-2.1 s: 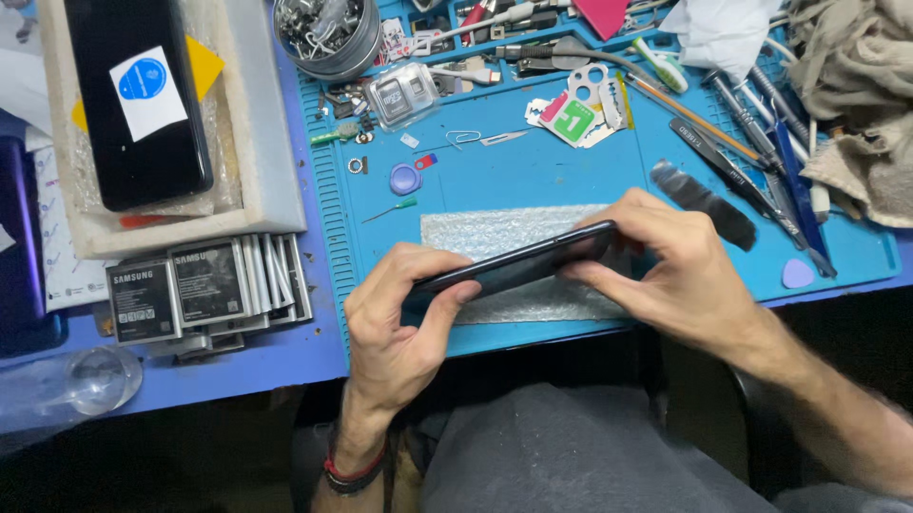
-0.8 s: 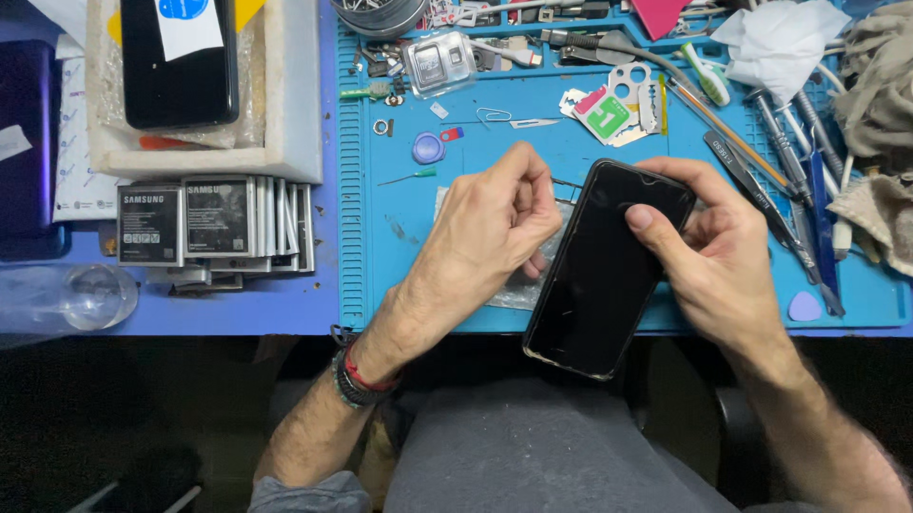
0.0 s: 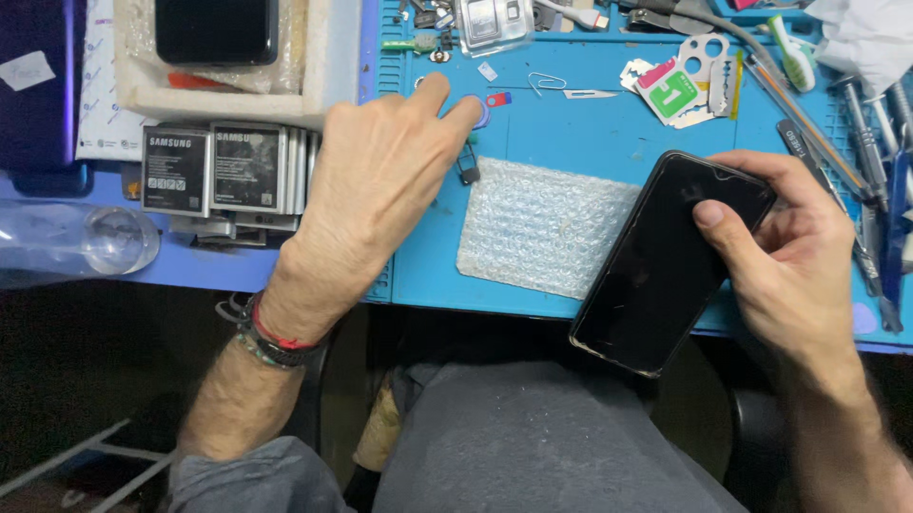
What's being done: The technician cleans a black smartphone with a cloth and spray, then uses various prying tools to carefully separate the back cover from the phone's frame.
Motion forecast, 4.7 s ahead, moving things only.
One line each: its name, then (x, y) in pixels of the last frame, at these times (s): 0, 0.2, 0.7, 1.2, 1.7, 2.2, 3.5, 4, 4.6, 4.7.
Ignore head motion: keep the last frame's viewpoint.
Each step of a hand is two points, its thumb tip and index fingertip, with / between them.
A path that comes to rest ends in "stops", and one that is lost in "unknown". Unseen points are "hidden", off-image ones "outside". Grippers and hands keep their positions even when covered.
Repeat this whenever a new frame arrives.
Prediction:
black smartphone: (671, 264) (679, 259) (655, 217) (615, 222) (633, 238) (627, 240) (624, 237) (628, 226) (622, 211) (622, 211)
metal pry spudger: hidden hidden hidden hidden hidden hidden hidden outside (908, 243) (904, 240)
black tweezers: (819, 178) (819, 178) (819, 178) (819, 178) (819, 178) (849, 183) (824, 165) stops
left hand: (430, 126)/(444, 132) (416, 82)/(430, 114) (530, 219)/(572, 206) (558, 215)/(546, 166) (653, 248)/(626, 220) (646, 247)/(626, 221) (640, 244)/(624, 213) (644, 232)/(631, 195) (641, 225)/(626, 182) (643, 225)/(626, 182)
right hand: (698, 205)/(714, 165) (715, 200)/(734, 161) (729, 195)/(767, 184) (676, 251)/(717, 220) (867, 218)/(884, 211) (829, 216)/(861, 205) outside outside (770, 207)/(770, 228) (766, 208)/(783, 231)

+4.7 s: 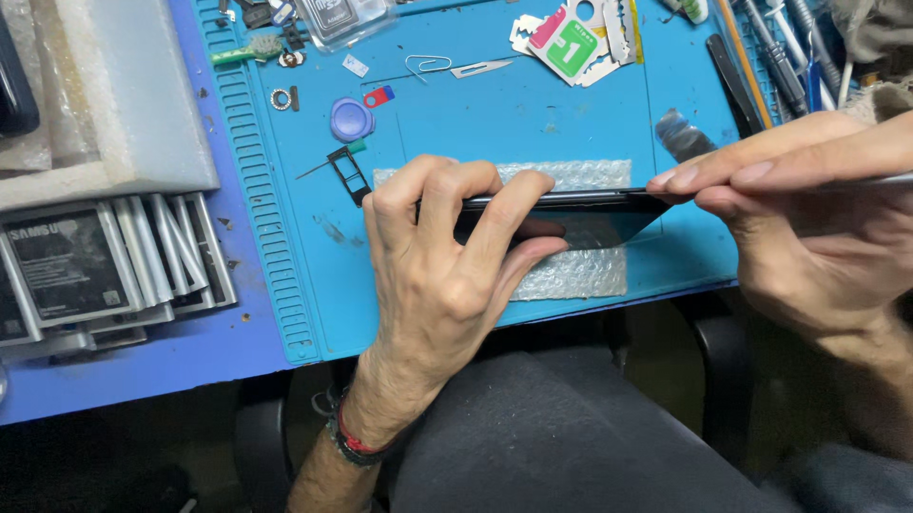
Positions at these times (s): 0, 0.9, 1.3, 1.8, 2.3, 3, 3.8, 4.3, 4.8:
black smartphone: (542, 214) (547, 219) (548, 221) (544, 219) (537, 224) (525, 226) (497, 243) (512, 234) (538, 236)
metal pry spudger: (842, 185) (844, 191) (840, 222) (829, 253) (828, 297) (750, 361) (684, 388) (751, 314) (685, 225)
left hand: (568, 225)/(538, 180) (565, 224)/(539, 189) (569, 227)/(541, 190) (571, 223)/(536, 191) (561, 227)/(529, 193) (552, 235)/(522, 193) (518, 252)/(494, 160) (550, 258)/(505, 159) (556, 241)/(516, 193)
right hand: (693, 173)/(716, 194) (673, 211)/(690, 186) (689, 231)/(684, 217) (747, 235)/(682, 208) (709, 281)/(667, 213) (600, 289)/(602, 274) (539, 264)/(547, 270) (601, 255)/(575, 251) (736, 232)/(755, 203)

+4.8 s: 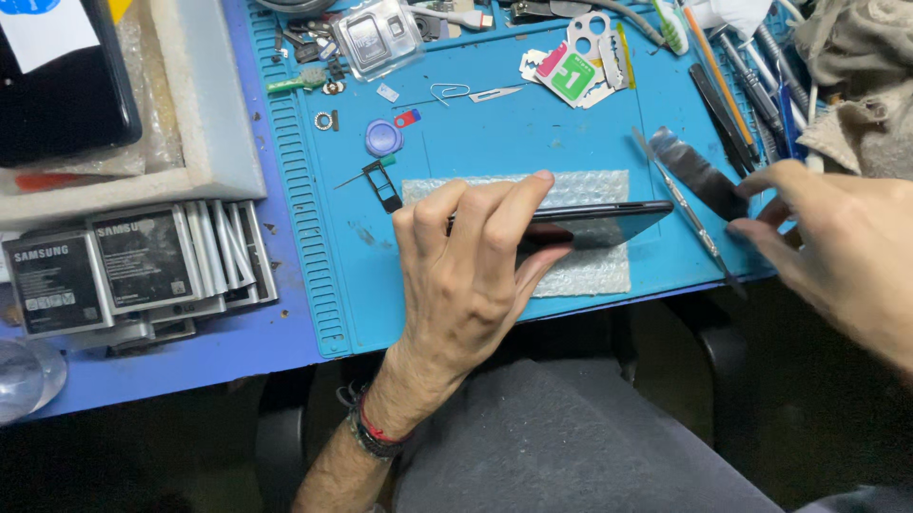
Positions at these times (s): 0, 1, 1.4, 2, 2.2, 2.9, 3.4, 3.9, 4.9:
black smartphone: (556, 224) (580, 252) (588, 251) (596, 249) (583, 246) (558, 228) (548, 227) (544, 226) (557, 208)
purple triangular opening pick: hidden hidden (804, 240) (804, 240) (792, 244) (691, 208) (583, 229) (571, 229) (646, 210)
left hand: (572, 230)/(538, 184) (561, 263)/(558, 237) (568, 261)/(562, 237) (570, 256)/(557, 237) (568, 247)/(555, 230) (548, 231)/(526, 206) (546, 230)/(525, 205) (539, 229)/(522, 203) (489, 164)/(484, 201)
right hand: (733, 233)/(748, 206) (396, 134)/(400, 125) (777, 46)/outside (842, 178)/(867, 151) (782, 265)/(798, 242) (678, 213)/(702, 196) (625, 239)/(605, 223) (612, 247)/(592, 231) (653, 214)/(647, 219)

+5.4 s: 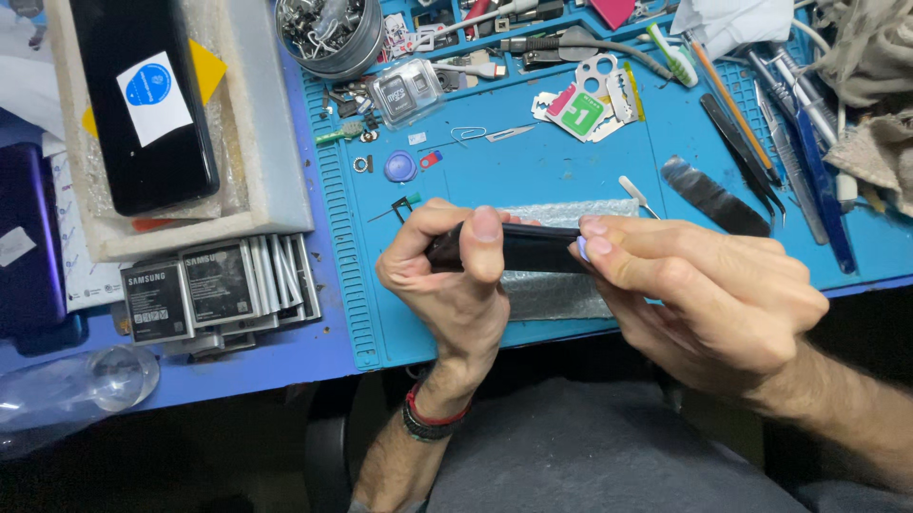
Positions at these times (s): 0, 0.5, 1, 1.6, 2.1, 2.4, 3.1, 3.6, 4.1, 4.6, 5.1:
black smartphone: (525, 247) (514, 255) (469, 260) (515, 243) (507, 240) (513, 238) (574, 249) (587, 252) (577, 264) (593, 267) (589, 260)
purple triangular opening pick: (582, 248) (547, 255) (491, 262) (568, 204) (598, 206) (610, 201) (667, 213) (672, 205) (675, 223) (688, 227) (672, 217)
left hand: (487, 209)/(487, 240) (482, 216)/(483, 242) (453, 225)/(471, 244) (495, 165)/(482, 199) (537, 184)/(519, 215) (546, 179)/(530, 207) (615, 188)/(600, 218) (618, 183)/(617, 213) (621, 201)/(608, 227) (639, 199)/(630, 230) (623, 195)/(619, 222)
right hand: (597, 240)/(598, 259) (560, 253)/(562, 257) (506, 263)/(505, 264) (551, 198)/(589, 202) (568, 203)/(607, 224) (575, 202)/(625, 216) (634, 217)/(692, 225) (631, 213)/(694, 238) (641, 227)/(688, 241) (653, 212)/(702, 237) (659, 186)/(675, 229)

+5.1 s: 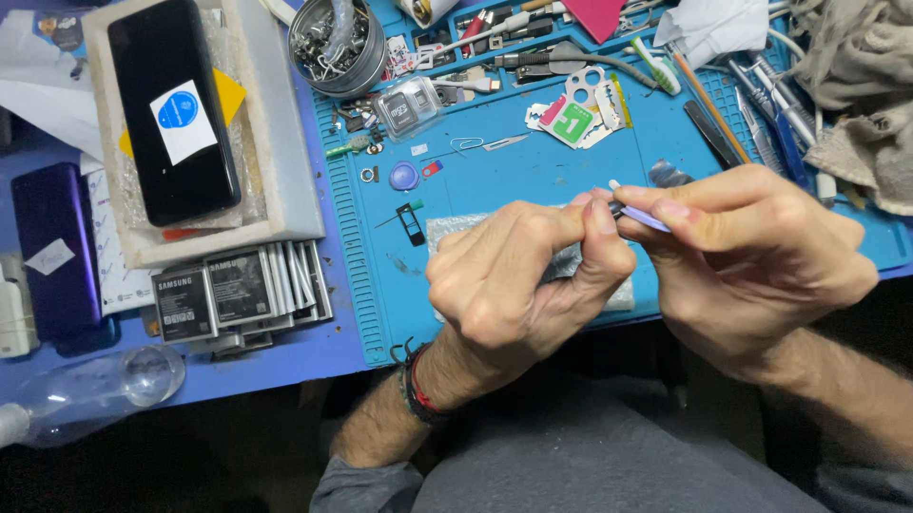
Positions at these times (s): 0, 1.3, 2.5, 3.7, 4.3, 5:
black smartphone: (565, 256) (546, 250) (543, 258) (596, 240) (582, 231) (565, 231)
purple triangular opening pick: (645, 218) (653, 219) (670, 220) (657, 227) (615, 237) (624, 230)
left hand: (593, 200)/(591, 223) (592, 207)/(569, 242) (574, 207)/(593, 228) (563, 219)/(591, 237) (547, 219)/(580, 225) (589, 245)/(605, 211)
right hand: (636, 190)/(651, 229) (634, 219)/(682, 240) (672, 191)/(686, 223) (696, 235)/(663, 231) (643, 239)/(623, 239) (645, 205)/(641, 223)

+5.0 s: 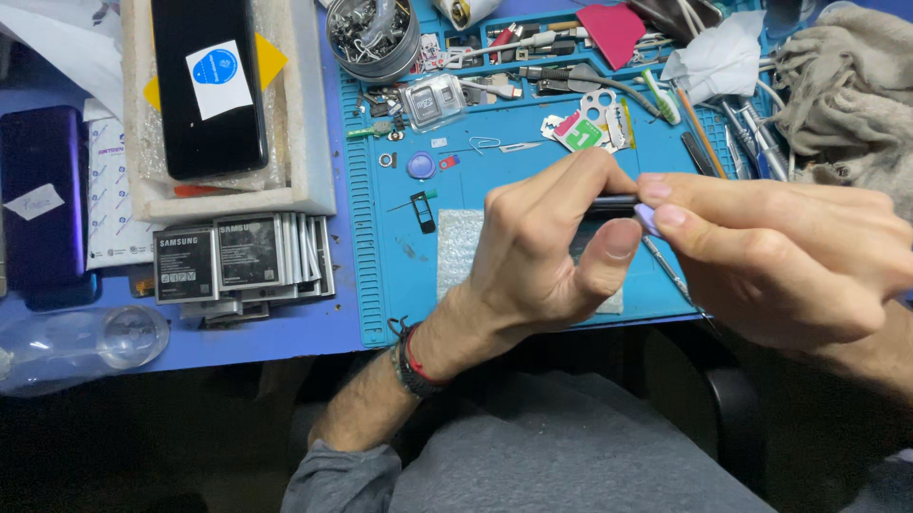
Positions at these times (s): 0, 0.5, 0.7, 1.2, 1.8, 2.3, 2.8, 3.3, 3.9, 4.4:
black smartphone: (599, 211) (603, 202) (565, 207) (551, 216) (552, 216) (559, 214) (567, 224) (559, 227) (534, 253) (532, 253)
purple triangular opening pick: (646, 218) (675, 219) (652, 214) (651, 213) (650, 198) (654, 219) (660, 218) (662, 218) (639, 244) (641, 244)
left hand: (631, 219)/(631, 201) (607, 204)/(613, 186) (600, 194)/(609, 184) (616, 184)/(615, 189) (612, 184)/(612, 183) (621, 183)/(607, 190) (646, 190)/(627, 195) (649, 194)/(631, 195) (626, 251)/(581, 228) (627, 244)/(584, 231)
right hand: (668, 197)/(663, 213) (673, 209)/(683, 215) (644, 199)/(669, 214) (637, 192)/(665, 223) (642, 189)/(678, 206) (646, 210)/(674, 217) (649, 209)/(675, 227) (647, 204)/(679, 228) (630, 242)/(654, 250) (632, 239)/(655, 254)

